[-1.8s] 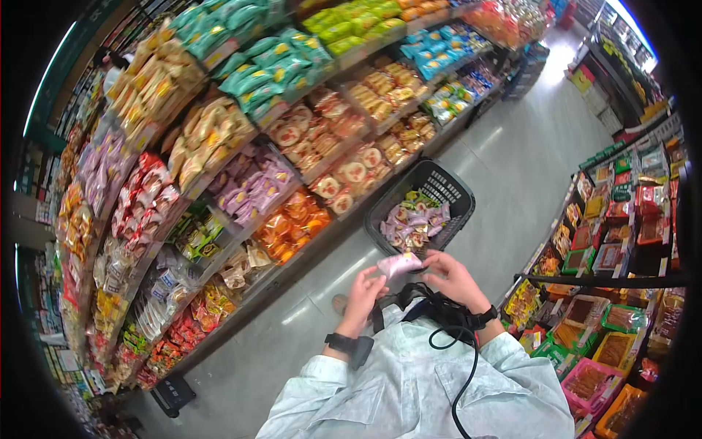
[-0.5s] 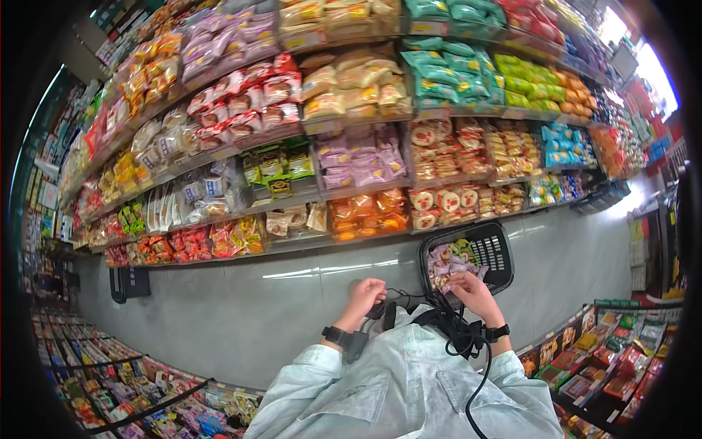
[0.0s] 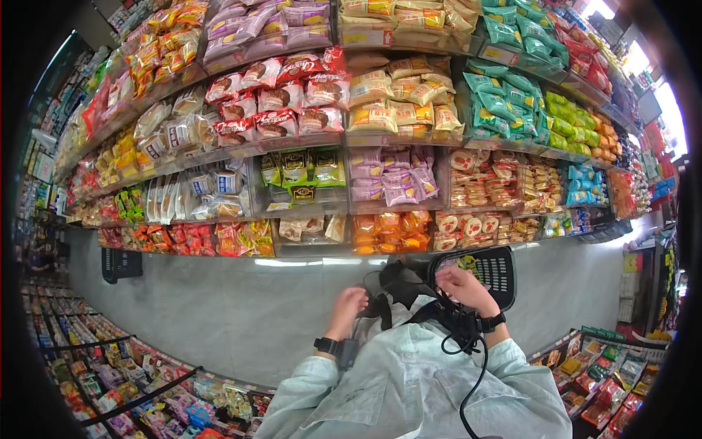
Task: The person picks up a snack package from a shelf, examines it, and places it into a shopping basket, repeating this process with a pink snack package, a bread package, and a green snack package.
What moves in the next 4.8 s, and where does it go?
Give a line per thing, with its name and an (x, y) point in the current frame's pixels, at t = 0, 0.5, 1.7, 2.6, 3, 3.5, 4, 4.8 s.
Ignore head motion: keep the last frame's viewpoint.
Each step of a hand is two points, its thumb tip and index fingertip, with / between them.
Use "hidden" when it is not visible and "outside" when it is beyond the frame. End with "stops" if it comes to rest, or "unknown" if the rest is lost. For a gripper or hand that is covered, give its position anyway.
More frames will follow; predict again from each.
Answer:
pink snack package: hidden (416, 182) (402, 234) (425, 341) (473, 344) hidden hidden hidden
left hand: (359, 292)/(364, 292) (368, 228)/(370, 227) (388, 237)/(390, 229) (412, 333)/(407, 329) (457, 351)/(457, 340) (481, 368)/(480, 363) (461, 364)/(460, 359) (294, 311)/(299, 311)
right hand: (441, 285)/(439, 278) (416, 191)/(413, 185) (418, 239)/(419, 216) (433, 354)/(445, 346) (482, 361)/(491, 352) (511, 370)/(513, 363) (491, 362)/(492, 355) (369, 305)/(369, 294)

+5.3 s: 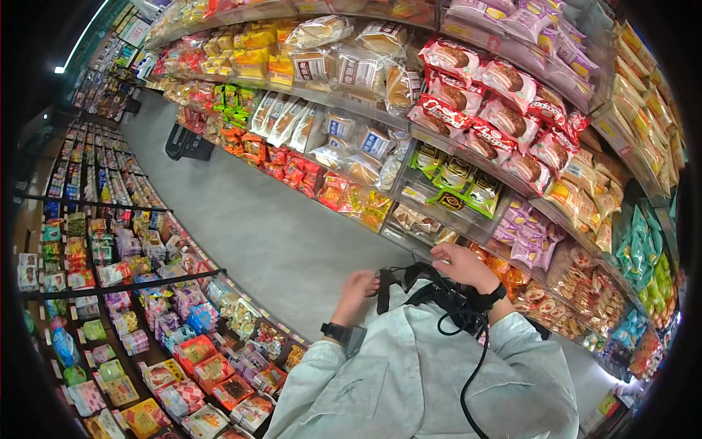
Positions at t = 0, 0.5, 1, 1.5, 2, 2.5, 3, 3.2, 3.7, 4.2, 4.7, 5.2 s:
clear bread package with blue label: (360, 170) (360, 170) (373, 193) (368, 327) (388, 372) (390, 386) (458, 371) (494, 343) stops
left hand: (368, 276)/(372, 273) (349, 182)/(344, 172) (347, 175)/(343, 174) (375, 303)/(360, 302) (381, 419)/(403, 408) (424, 438)/(430, 429) (494, 428)/(497, 420) (499, 421)/(500, 415) (465, 432)/(465, 426) (426, 433)/(430, 424) (329, 381)/(328, 371) (312, 356)/(311, 347)
right hand: (436, 266)/(436, 254) (438, 261)/(445, 252) (380, 320)/(390, 317) (356, 360)/(376, 347) (385, 437)/(396, 427) outside/(408, 438) outside outside outside/(489, 436) (444, 435)/(449, 427) (376, 406)/(377, 395) (354, 339)/(351, 327)

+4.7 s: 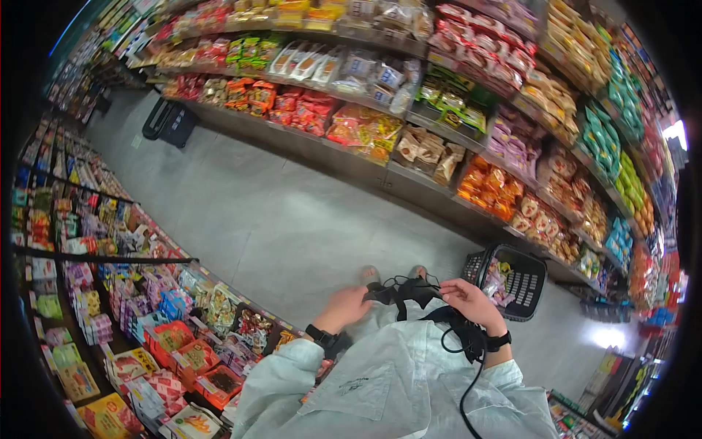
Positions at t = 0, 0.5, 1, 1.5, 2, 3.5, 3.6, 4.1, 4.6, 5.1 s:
clear bread package with blue label: (400, 101) (400, 101) (402, 101) (399, 87) (399, 106) (442, 281) (449, 291) (506, 320) (539, 307) (496, 286)
left hand: (370, 304)/(365, 294) (345, 274)/(339, 270) (366, 146)/(358, 145) (388, 110)/(380, 106) (383, 91)/(392, 83) (472, 267)/(467, 271) (478, 277)/(472, 281) (534, 299)/(527, 300) (556, 287)/(551, 290) (568, 313)/(566, 311)
right hand: (447, 298)/(442, 286) (411, 207)/(403, 200) (401, 101)/(402, 93) (414, 73)/(413, 69) (417, 80)/(426, 77) (453, 312)/(460, 309) (463, 323)/(466, 321) (525, 339)/(524, 343) (558, 326)/(559, 327) (578, 319)/(578, 317)

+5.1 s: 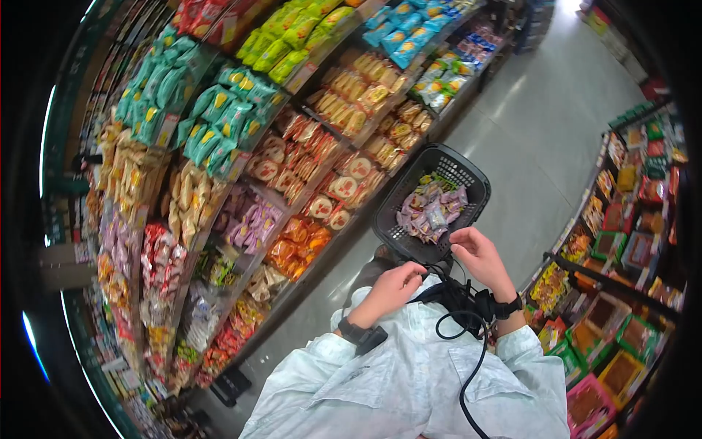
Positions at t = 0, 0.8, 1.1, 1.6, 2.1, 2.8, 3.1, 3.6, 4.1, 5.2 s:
clear bread package with blue label: hidden hidden hidden hidden hidden (201, 307) (204, 302) (222, 309) (316, 361) (445, 328)
left hand: (419, 279)/(422, 271) (372, 350)/(374, 340) (323, 374)/(322, 366) (324, 380)/(324, 374) (245, 327)/(240, 323) (204, 306)/(201, 304) (196, 297)/(201, 300) (199, 320)/(201, 317) (251, 375)/(260, 368) (403, 337)/(415, 330)
right hand: (454, 247)/(455, 238) (401, 338)/(398, 328) (356, 361)/(353, 353) (298, 358)/(297, 352) (247, 308)/(246, 303) (241, 294)/(241, 285) (240, 323)/(240, 314) (248, 347)/(251, 339) (288, 387)/(290, 378) (438, 362)/(446, 355)

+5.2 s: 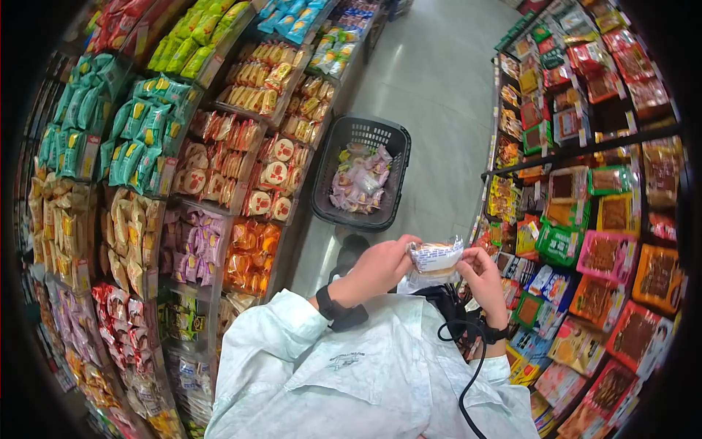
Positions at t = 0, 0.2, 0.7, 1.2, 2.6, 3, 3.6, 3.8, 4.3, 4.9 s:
clear bread package with blue label: (434, 261) (418, 221) (365, 180) stops
clear bread package with blue label: hidden hidden hidden hidden (185, 370) (185, 370) (185, 370) (186, 367) (189, 381) (206, 390)
left hand: (410, 255)/(417, 243) (392, 226)/(393, 209) (419, 253)/(404, 246) (443, 283)/(426, 277) (322, 433)/(319, 430) (273, 420)/(271, 417) (198, 389)/(195, 383) (192, 373)/(184, 370) (197, 390)/(193, 383) (214, 404)/(194, 389)
right hand: (457, 267)/(460, 256) (461, 219)/(459, 203) (444, 182)/(438, 182) (454, 244)/(449, 247) (272, 423)/(275, 424) (233, 408)/(233, 405) (213, 391)/(211, 384) (211, 389)/(209, 382) (193, 383)/(188, 366) (214, 400)/(207, 383)

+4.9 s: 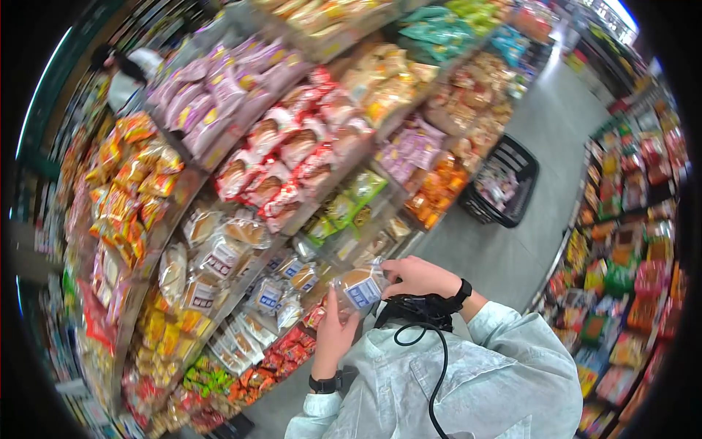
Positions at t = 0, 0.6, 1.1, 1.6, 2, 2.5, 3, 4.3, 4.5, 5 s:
clear bread package with blue label: (361, 289) (444, 355) (533, 318) (570, 289) (575, 198) (549, 173) (549, 173) hidden hidden hidden
left hand: (358, 315)/(329, 287) (427, 374)/(423, 363) (537, 334)/(525, 335) (578, 298)/(571, 296) (588, 219)/(583, 215) (565, 220)/(558, 215) (576, 247)/(567, 244) (468, 391)/(461, 390) (441, 402)/(434, 402) (351, 379)/(346, 378)
right hand: (386, 298)/(382, 273) (466, 374)/(463, 358) (552, 333)/(550, 326) (585, 303)/(583, 299) (604, 230)/(603, 217) (596, 197)/(592, 198) (586, 218)/(584, 221) (461, 351)/(460, 346) (394, 344)/(393, 341) (298, 312)/(301, 306)

